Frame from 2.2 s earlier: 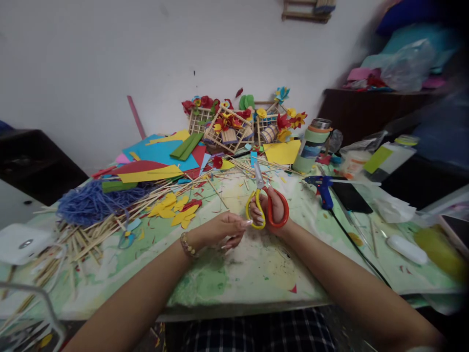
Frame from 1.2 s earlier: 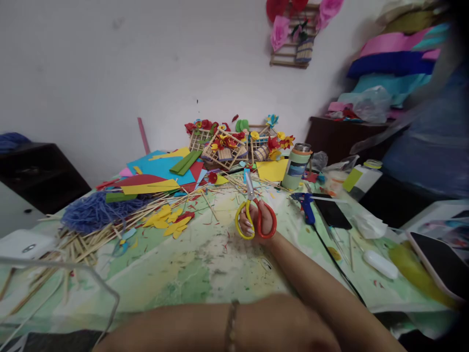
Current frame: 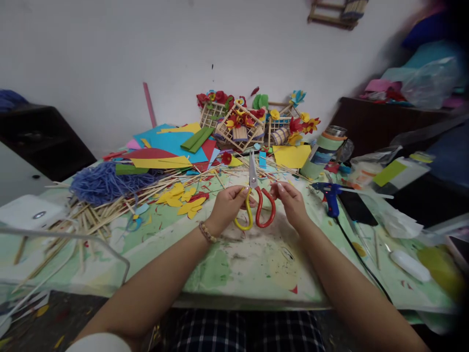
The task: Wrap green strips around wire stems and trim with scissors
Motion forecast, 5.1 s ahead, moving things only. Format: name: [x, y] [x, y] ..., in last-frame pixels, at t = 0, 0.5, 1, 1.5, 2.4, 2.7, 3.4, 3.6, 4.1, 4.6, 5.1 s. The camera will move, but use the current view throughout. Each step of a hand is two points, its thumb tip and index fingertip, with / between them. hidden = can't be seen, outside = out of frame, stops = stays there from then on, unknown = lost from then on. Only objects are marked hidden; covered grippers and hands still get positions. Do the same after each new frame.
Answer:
scissors with red and yellow handles: [254, 189] [257, 196] [257, 195] [256, 192] [259, 192] [258, 193] [260, 192] [262, 193] [252, 191] stops
left hand: [251, 189]/[252, 194] [256, 195]/[255, 203] [254, 195]/[253, 204] [253, 196]/[252, 203] [254, 199]/[252, 198] [254, 199]/[253, 197] [255, 197]/[255, 196] [258, 201]/[257, 198] [249, 188]/[249, 198] [253, 191]/[251, 202] [257, 194]/[254, 189]
right hand: [277, 188]/[271, 186] [265, 197]/[262, 199] [274, 189]/[271, 194] [265, 201]/[258, 193] [266, 199]/[259, 195] [266, 199]/[259, 193] [272, 196]/[262, 196] [272, 195]/[264, 196] [261, 197]/[257, 201] [275, 187]/[270, 191] [270, 192]/[267, 197]

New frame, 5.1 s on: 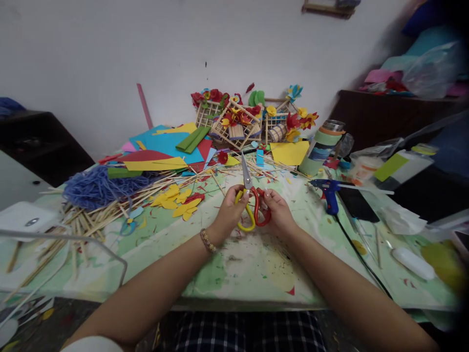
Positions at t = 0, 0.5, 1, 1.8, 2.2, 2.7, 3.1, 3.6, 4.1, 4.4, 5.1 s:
scissors with red and yellow handles: [248, 190] [251, 193] [255, 195] [256, 195] stops
left hand: [251, 193]/[248, 188] [257, 203]/[255, 194] [257, 206]/[259, 195] stops
right hand: [264, 191]/[263, 197] [260, 197]/[258, 182] [262, 199]/[255, 190] [270, 192]/[266, 188] [274, 184]/[273, 184] [274, 189]/[272, 186] [267, 198]/[261, 194] [264, 200]/[259, 194] [264, 199]/[259, 196] [265, 198]/[259, 196] [262, 201]/[260, 192]

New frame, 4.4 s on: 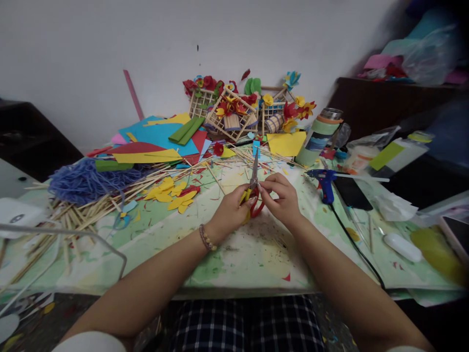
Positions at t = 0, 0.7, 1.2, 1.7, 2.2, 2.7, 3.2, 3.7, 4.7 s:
right hand: [261, 189]/[255, 187] [259, 191]/[255, 182] [261, 191]/[259, 189] [271, 181]/[274, 184] [271, 178]/[275, 182] [267, 179]/[272, 180] [265, 182]/[269, 178] [262, 187]/[263, 182] [262, 188]/[255, 181]

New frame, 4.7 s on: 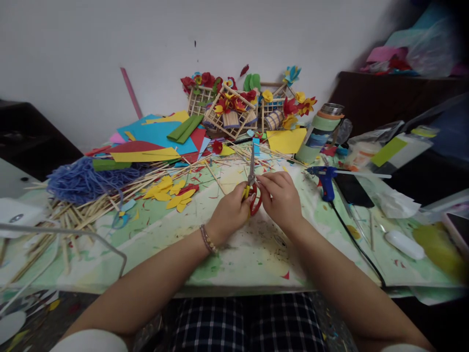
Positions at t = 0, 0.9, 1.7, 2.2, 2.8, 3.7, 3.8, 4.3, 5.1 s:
left hand: [250, 198]/[251, 186] [253, 197]/[251, 183] [253, 197]/[251, 184] [254, 196]/[253, 186] [253, 195]/[252, 186] [255, 196]/[253, 184] [254, 195]/[252, 184] [251, 193]/[250, 184] [263, 202]/[258, 196]
right hand: [260, 186]/[253, 179] [264, 187]/[255, 181] [266, 187]/[255, 182] [264, 185]/[256, 181] [262, 187]/[254, 179] [263, 187]/[260, 188] [263, 186]/[260, 187] [280, 175]/[280, 181] [259, 185]/[258, 182]

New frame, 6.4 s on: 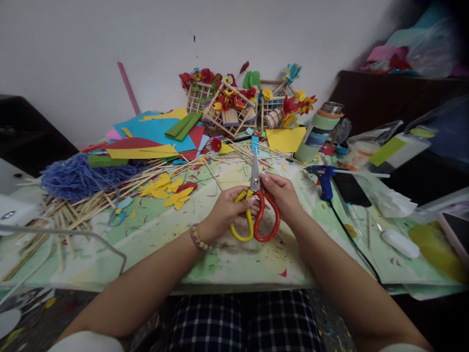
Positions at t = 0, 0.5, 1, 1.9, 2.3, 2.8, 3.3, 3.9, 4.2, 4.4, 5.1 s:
scissors with red and yellow handles: [255, 191] [258, 193] [253, 190] [255, 191] [255, 192] [255, 192] [255, 192] [248, 190] [247, 187] stops
left hand: [261, 201]/[257, 196] [265, 205]/[259, 201] [260, 200]/[256, 194] [260, 201]/[258, 195] [261, 202]/[258, 195] [260, 202]/[257, 195] [259, 202]/[258, 195] [253, 197]/[252, 194] [248, 194]/[250, 190] [244, 193]/[246, 183] [246, 195]/[247, 184]
right hand: [263, 177]/[257, 182] [260, 177]/[260, 188] [259, 182]/[255, 178] [260, 184]/[254, 180] [262, 186]/[254, 179] [261, 183]/[253, 186] [261, 188]/[254, 181] [253, 187]/[247, 181] [253, 186]/[248, 185] [253, 186]/[246, 182] [255, 185]/[251, 184]

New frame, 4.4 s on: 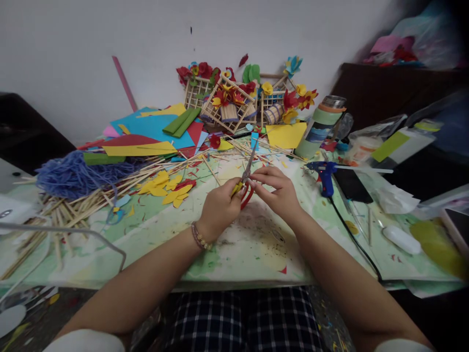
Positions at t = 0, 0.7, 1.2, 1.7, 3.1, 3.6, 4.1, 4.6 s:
scissors with red and yellow handles: [245, 181] [247, 181] [248, 180] [248, 180] [237, 176] [236, 176] [240, 179] [241, 178]
right hand: [252, 183]/[246, 178] [255, 182]/[250, 181] [257, 179]/[253, 178] [255, 181]/[249, 180] [266, 169]/[268, 167] [258, 173]/[255, 176] [251, 183]/[244, 180] [252, 185]/[243, 180]

